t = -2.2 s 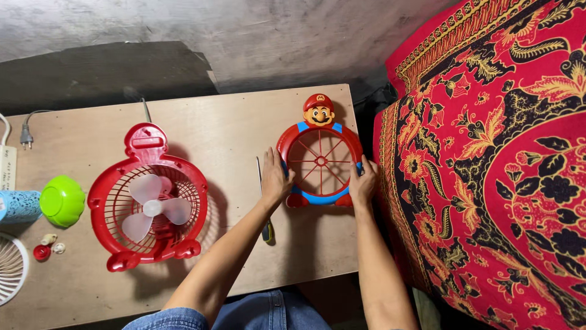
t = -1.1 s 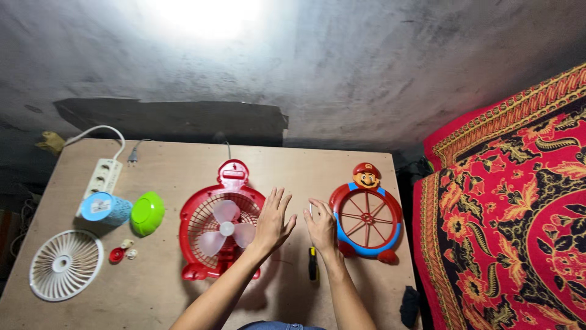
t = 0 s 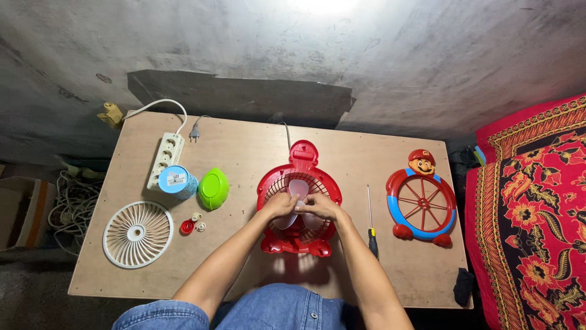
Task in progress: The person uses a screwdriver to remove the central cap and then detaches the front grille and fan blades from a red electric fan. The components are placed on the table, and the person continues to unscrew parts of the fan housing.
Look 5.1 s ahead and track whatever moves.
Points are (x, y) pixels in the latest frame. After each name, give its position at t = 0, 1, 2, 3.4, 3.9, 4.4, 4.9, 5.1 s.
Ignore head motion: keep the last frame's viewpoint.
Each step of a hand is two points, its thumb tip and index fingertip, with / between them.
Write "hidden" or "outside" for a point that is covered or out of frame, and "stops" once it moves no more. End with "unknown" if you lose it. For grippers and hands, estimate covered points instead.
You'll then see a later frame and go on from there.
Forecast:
translucent three-blade fan propeller: (299, 204) (293, 198) (402, 183) (452, 200) stops
screwdriver with black and yellow handle: (371, 227) (371, 227) (371, 227) (465, 214) (465, 198) (459, 225) (444, 190) (419, 174)
left hand: (299, 195)/(290, 206) (292, 185)/(283, 198) (379, 200)/(383, 172) (395, 204)/(392, 178) (369, 202)/(372, 179) (340, 193)/(344, 186) (326, 181)/(328, 175) (328, 184)/(330, 176)
right hand: (297, 210)/(302, 212) (298, 204)/(305, 189) (397, 201)/(419, 180) (389, 216)/(395, 209) (388, 203)/(388, 191) (373, 208)/(371, 196) (370, 181)/(375, 160) (358, 169)/(362, 157)

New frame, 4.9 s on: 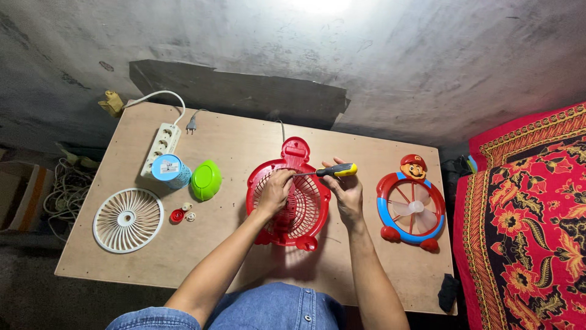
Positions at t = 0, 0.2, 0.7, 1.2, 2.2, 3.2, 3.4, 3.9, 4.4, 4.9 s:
screwdriver with black and yellow handle: (325, 171) (320, 167) (314, 174) (311, 174) (301, 170) (278, 175) (280, 178) (279, 173) hidden hidden
left hand: (291, 179)/(293, 173) (293, 182)/(297, 175) (292, 200)/(284, 186) (292, 201)/(284, 186) (290, 187)/(290, 180) (291, 189)/(287, 181) (289, 190)/(288, 183) (293, 190)/(289, 179) (294, 192)/(288, 183) (290, 189)/(293, 179)
right hand: (327, 179)/(336, 160) (317, 167)/(323, 156) (308, 172)/(313, 165) (305, 172)/(309, 166) (299, 168)/(309, 170) (284, 172)/(286, 171) (285, 178)/(299, 181) (286, 169)/(289, 167) (288, 175)/(282, 166) (287, 174)/(281, 165)

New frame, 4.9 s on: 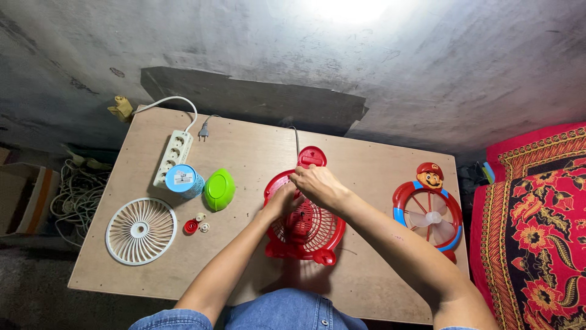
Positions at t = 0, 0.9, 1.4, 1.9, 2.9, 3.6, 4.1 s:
left hand: (302, 198)/(305, 188) (309, 188)/(309, 178) (306, 188)/(316, 175) (307, 195)/(311, 165) (310, 189)/(311, 176) stops
right hand: (302, 186)/(296, 176) (305, 183)/(318, 167) (316, 189)/(312, 167) (315, 181)/(319, 170) (309, 179)/(324, 166) (307, 175)/(318, 172) (306, 177)/(318, 166)

